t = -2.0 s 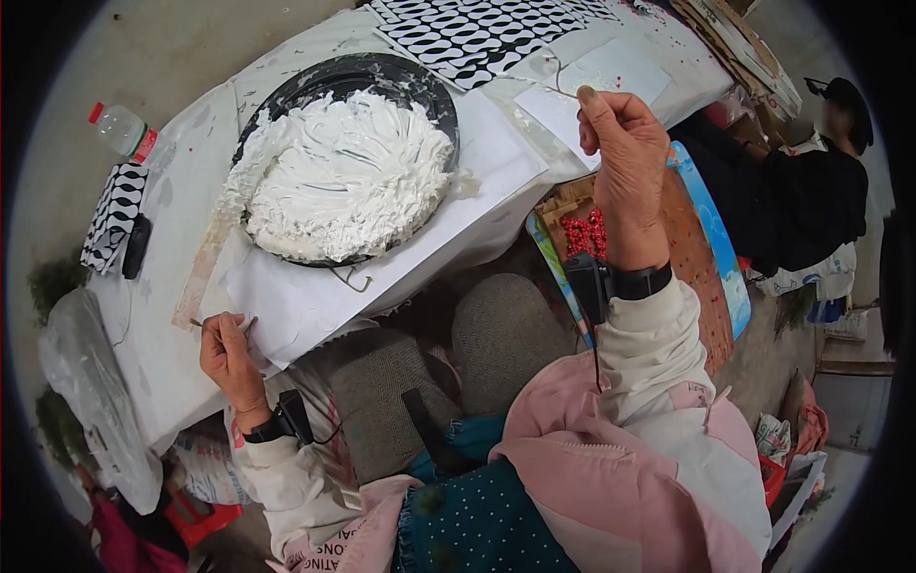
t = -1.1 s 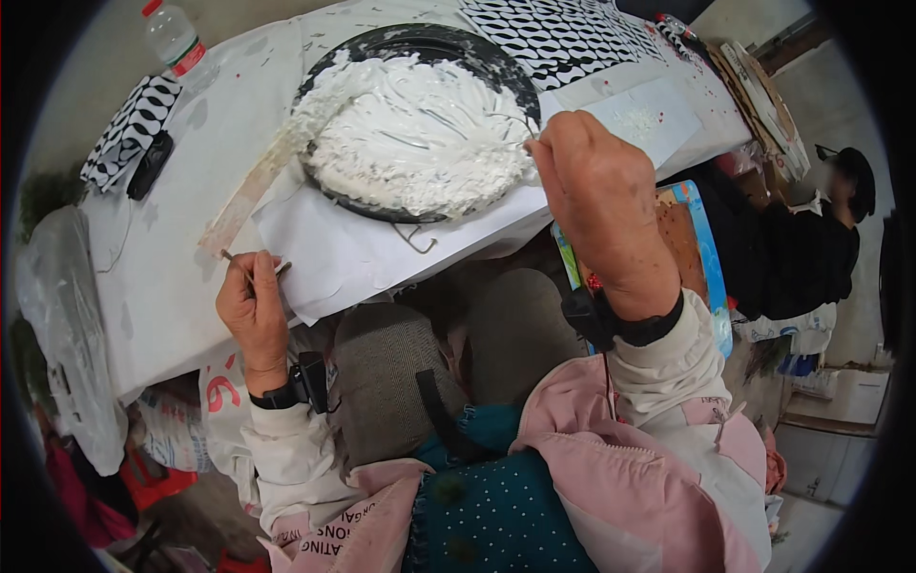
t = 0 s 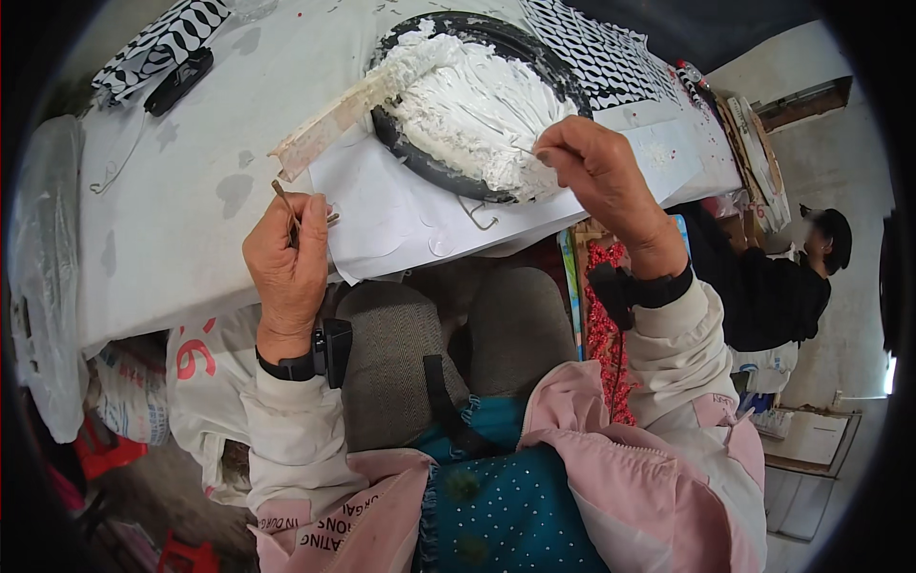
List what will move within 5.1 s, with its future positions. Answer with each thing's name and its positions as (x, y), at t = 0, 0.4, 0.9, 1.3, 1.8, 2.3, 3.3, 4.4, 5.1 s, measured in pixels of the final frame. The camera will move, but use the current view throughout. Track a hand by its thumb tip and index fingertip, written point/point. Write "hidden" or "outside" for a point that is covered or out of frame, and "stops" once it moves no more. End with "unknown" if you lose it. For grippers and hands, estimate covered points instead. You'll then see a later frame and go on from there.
thin branched twig: (524, 152) (541, 137) (521, 169) (563, 123) (565, 128) (589, 126) (679, 156) (667, 165) (667, 165)
small bunch of brown twigs: (295, 215) (297, 214) (297, 214) (298, 213) (294, 215) (290, 217) (268, 227) (282, 207) (290, 206)
left hand: (320, 201)/(318, 211) (322, 201)/(320, 211) (324, 200)/(319, 214) (324, 201)/(319, 212) (317, 199)/(314, 210) (311, 201)/(310, 212) (271, 215)/(283, 232) (295, 195)/(304, 210) (305, 194)/(312, 210)
right hand: (548, 152)/(547, 149) (568, 140)/(566, 135) (547, 173)/(543, 167) (602, 122)/(600, 118) (606, 130)/(606, 126) (627, 135)/(627, 130) (691, 165)/(690, 166) (642, 203)/(643, 198) (608, 182)/(606, 180)

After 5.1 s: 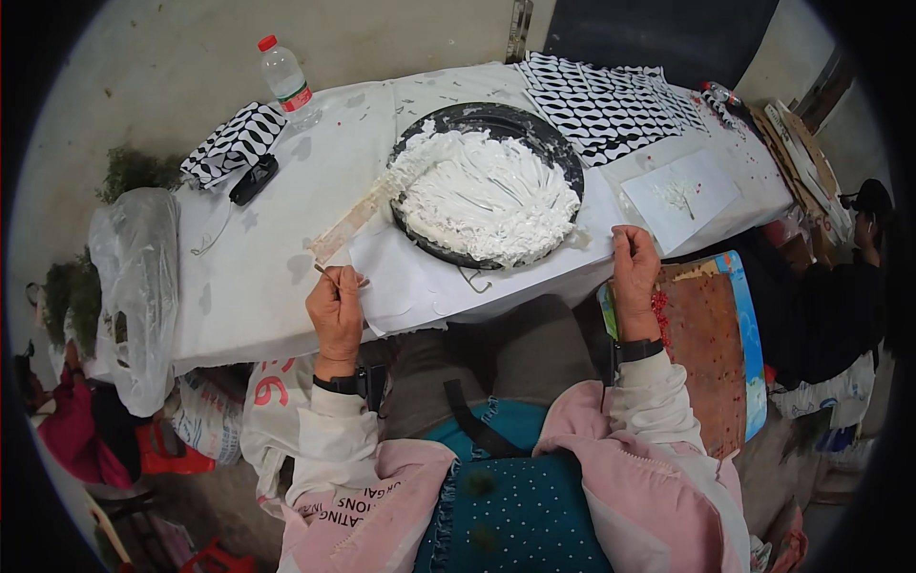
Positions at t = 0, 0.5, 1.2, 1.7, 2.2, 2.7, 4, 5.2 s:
thin branched twig: hidden hidden hidden (494, 354) (522, 283) (551, 219) (532, 228) (540, 213)
small bunch of brown twigs: (338, 276) (438, 333) (520, 387) (479, 362) (450, 345) (439, 350) hidden hidden
left hand: (347, 269)/(355, 279) (450, 334)/(456, 347) (540, 397)/(530, 401) (484, 353)/(484, 368) (445, 318)/(454, 342) (424, 320)/(437, 342) unknown
right hand: (618, 234)/(617, 232) (589, 276)/(584, 270) (543, 387)/(535, 378) (531, 357)/(526, 353) (557, 302)/(554, 297) (571, 241)/(577, 240) (560, 244)/(560, 244) (570, 232)/(569, 228)

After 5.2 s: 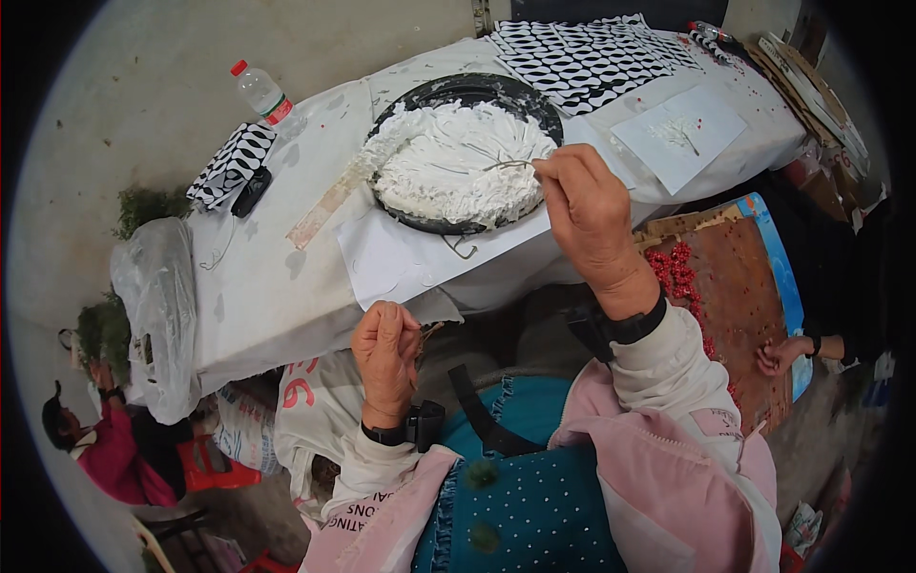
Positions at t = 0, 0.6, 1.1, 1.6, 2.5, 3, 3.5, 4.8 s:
thin branched twig: (508, 163) (498, 178) (512, 169) (511, 184) (519, 169) (526, 168) (505, 152) (505, 186)
small bunch of brown twigs: hidden (415, 333) (416, 334) (385, 311) (373, 280) (373, 278) hidden hidden
right hand: (547, 179)/(542, 173) (536, 183)/(539, 177) (539, 178)/(546, 177) (542, 179)/(547, 181) (549, 174)/(543, 169) (561, 173)/(557, 165) (542, 158)/(538, 150) (540, 192)/(535, 189)

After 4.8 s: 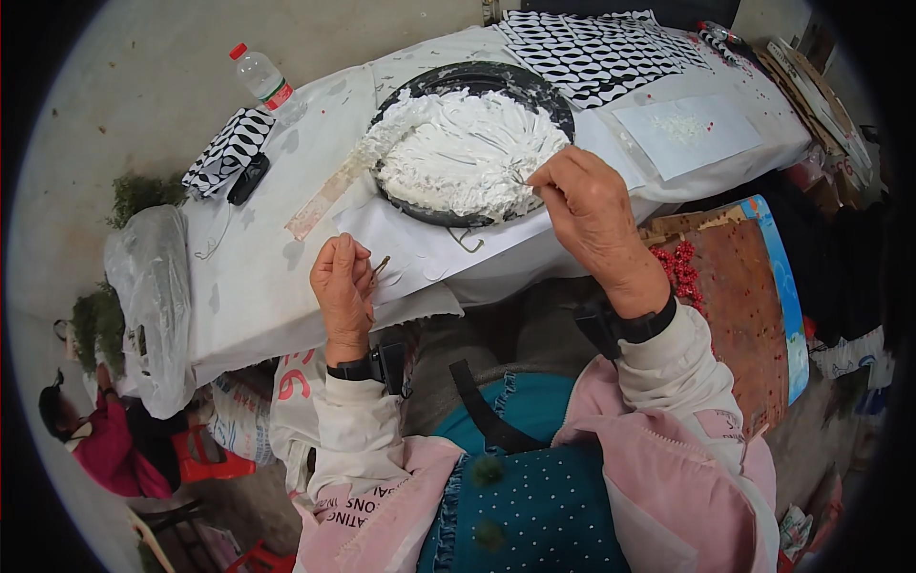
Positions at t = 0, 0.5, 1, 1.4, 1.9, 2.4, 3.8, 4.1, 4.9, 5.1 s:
thin branched twig: (515, 179) (515, 179) (511, 178) (543, 155) (608, 121) (664, 120) (671, 161) (672, 160) (669, 162) (667, 154)
right hand: (551, 186)/(546, 183) (552, 181)/(543, 177) (550, 181)/(539, 175) (582, 157)/(574, 149) (636, 129)/(635, 122) (689, 128)/(688, 122) (688, 183)/(689, 183) (689, 175)/(689, 175) stops

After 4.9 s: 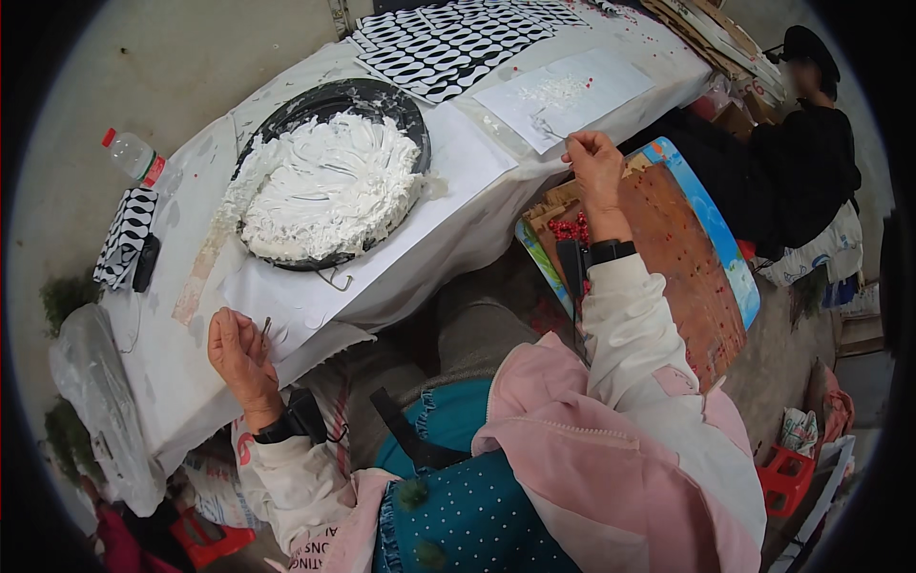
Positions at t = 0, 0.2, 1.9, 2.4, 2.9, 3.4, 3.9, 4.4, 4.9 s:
thin branched twig: (548, 130) (541, 123) (345, 217) (335, 195) (329, 172) (336, 179) (337, 190) (330, 194) (340, 212)
right hand: (565, 139)/(567, 138) (564, 136)/(567, 132) (365, 217)/(353, 217) (358, 188)/(346, 187) (356, 187)/(348, 186) (355, 175)/(346, 175) (361, 188)/(345, 190) (365, 196)/(346, 195) (373, 196)/(353, 202)

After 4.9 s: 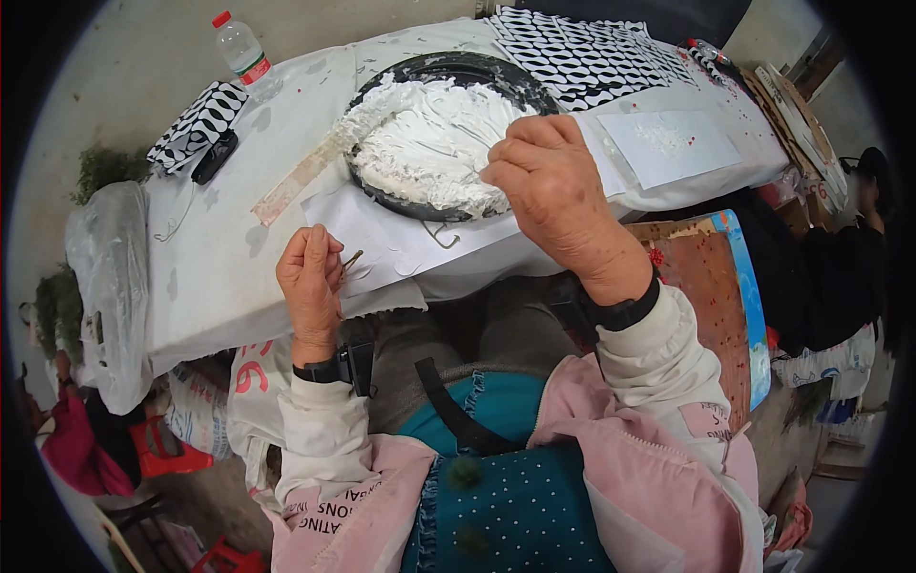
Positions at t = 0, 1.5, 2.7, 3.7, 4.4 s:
thin branched twig: (469, 173) (668, 130) (676, 153) stops
small bunch of brown twigs: (346, 264) hidden hidden (249, 249) (249, 249)
right hand: (519, 170)/(501, 168) (683, 136)/(686, 134) (680, 172)/(631, 140) (662, 181)/(611, 151) (666, 195)/(606, 161)

